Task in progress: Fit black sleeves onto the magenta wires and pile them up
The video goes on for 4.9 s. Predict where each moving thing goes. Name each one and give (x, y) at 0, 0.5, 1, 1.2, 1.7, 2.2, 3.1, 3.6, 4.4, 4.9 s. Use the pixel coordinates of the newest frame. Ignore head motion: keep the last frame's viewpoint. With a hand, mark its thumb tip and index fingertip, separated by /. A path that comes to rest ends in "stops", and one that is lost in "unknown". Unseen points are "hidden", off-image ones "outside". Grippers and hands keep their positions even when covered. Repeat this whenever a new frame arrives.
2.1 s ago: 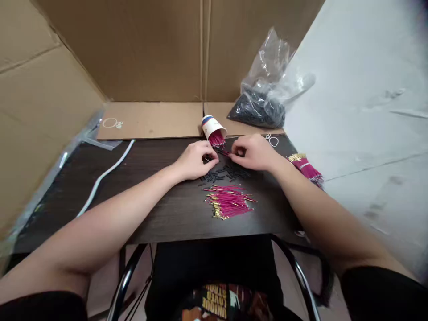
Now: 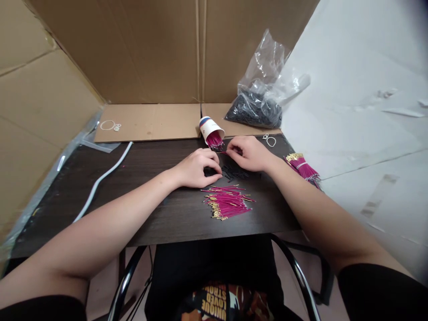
left hand: (221, 175)/(219, 176) (220, 158)/(219, 160) (214, 151)/(215, 150) (214, 151)/(215, 150) (214, 153)/(216, 150) (216, 156)/(218, 153) (216, 156)/(218, 154) (213, 159)/(212, 155) (215, 161)/(214, 163) (212, 158)/(212, 162)
right hand: (229, 152)/(230, 155) (230, 149)/(231, 152) (230, 149)/(232, 152) (230, 150)/(231, 153) (229, 151)/(231, 154) (226, 153)/(228, 157) (224, 154)/(226, 158) (227, 154)/(229, 155) (237, 160)/(240, 161) (223, 189)/(227, 188)

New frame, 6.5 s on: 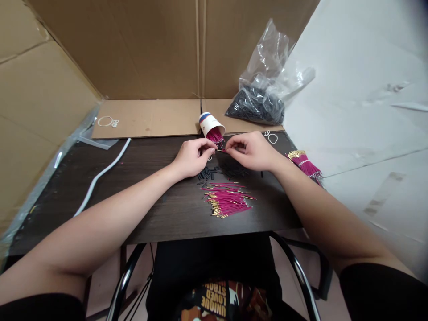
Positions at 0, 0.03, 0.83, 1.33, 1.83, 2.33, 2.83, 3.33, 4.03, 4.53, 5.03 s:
magenta wire with gold terminal: hidden hidden hidden hidden hidden hidden hidden (217, 187) (215, 183) (217, 175) (222, 151)
left hand: (213, 151)/(216, 150) (213, 151)/(216, 151) (214, 155)/(218, 155) (215, 151)/(217, 150) (215, 152)/(218, 151) (208, 157)/(212, 152) (219, 169)/(217, 166) (218, 167)/(217, 168) (215, 154)/(215, 154) (214, 151)/(218, 150) (214, 150)/(216, 151)
right hand: (229, 153)/(226, 155) (229, 153)/(227, 155) (228, 149)/(226, 152) (224, 150)/(222, 150) (223, 153)/(222, 152) (227, 154)/(230, 155) (233, 151)/(239, 153) (226, 186)/(229, 186) (224, 184)/(225, 183) (224, 175)/(226, 177) (227, 154)/(228, 153)

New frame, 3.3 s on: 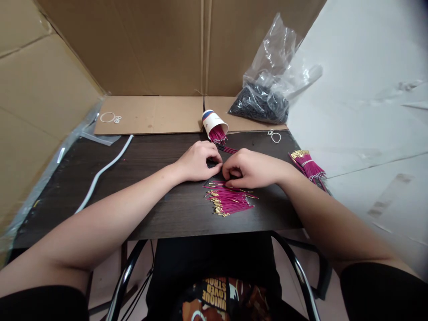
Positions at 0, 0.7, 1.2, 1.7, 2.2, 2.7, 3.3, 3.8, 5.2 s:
magenta wire with gold terminal: (219, 185) (218, 181) (219, 172) (225, 148) (225, 151) (225, 152) (224, 153) (224, 151) hidden
left hand: (220, 165)/(220, 166) (218, 151)/(217, 152) (217, 149)/(221, 148) (216, 147)/(219, 148) (218, 150)/(220, 151) (219, 152)/(223, 154) (218, 152)/(222, 154) (217, 150)/(220, 152) (221, 163)/(220, 163)
right hand: (228, 184)/(232, 184) (226, 182)/(227, 181) (227, 173)/(229, 175) (230, 152)/(231, 151) (231, 154)/(230, 153) (229, 153)/(229, 152) (228, 152)/(226, 155) (230, 153)/(228, 153) (229, 176)/(236, 174)

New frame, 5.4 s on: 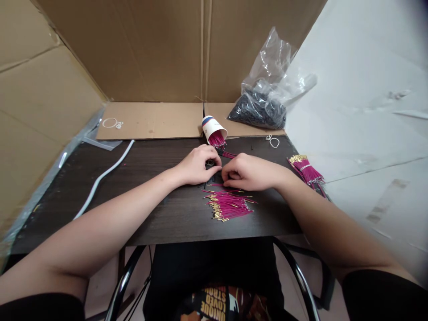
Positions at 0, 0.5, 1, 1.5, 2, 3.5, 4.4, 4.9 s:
magenta wire with gold terminal: hidden hidden hidden (214, 186) (216, 176) (224, 159) (224, 153) (224, 152)
small black sleeve: hidden hidden hidden hidden hidden (219, 162) (220, 156) (220, 153)
left hand: (219, 167)/(219, 167) (220, 167)/(220, 167) (219, 166)/(220, 167) (218, 165)/(218, 167) (216, 167)/(218, 166) (218, 164)/(218, 165) (220, 159)/(220, 157) (220, 155)/(219, 158)
right hand: (227, 184)/(229, 186) (224, 187)/(230, 189) (222, 184)/(227, 187) (220, 185)/(224, 188) (222, 176)/(223, 177) (232, 160)/(229, 162) (231, 155)/(229, 157) (232, 155)/(229, 156)

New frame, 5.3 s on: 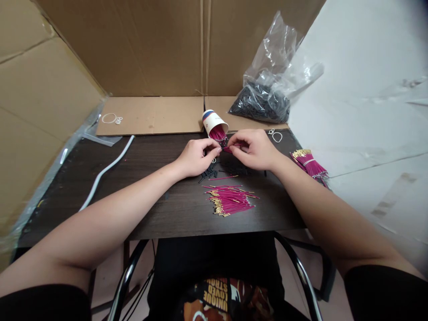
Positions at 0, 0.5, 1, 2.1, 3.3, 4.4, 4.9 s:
magenta wire with gold terminal: (225, 146) (226, 146) (230, 144) (229, 144) (236, 137) (229, 145) (228, 145)
left hand: (220, 150)/(220, 153) (221, 153)/(220, 152) (217, 163)/(217, 163) (224, 169)/(223, 169) (217, 146)/(216, 149) stops
right hand: (233, 150)/(231, 151) (232, 150)/(230, 150) (238, 144)/(236, 147) (236, 144)/(234, 147) (244, 138)/(243, 141) (236, 147)/(235, 147) (234, 148)/(234, 149)

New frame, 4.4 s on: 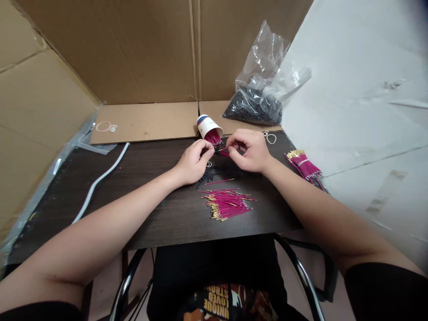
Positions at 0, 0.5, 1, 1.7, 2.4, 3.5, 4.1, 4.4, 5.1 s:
left hand: (213, 151)/(211, 154) (214, 151)/(212, 154) (213, 150)/(211, 153) (213, 148)/(211, 151) (214, 149)/(211, 151) (205, 154)/(209, 148) (209, 157)/(211, 151) stops

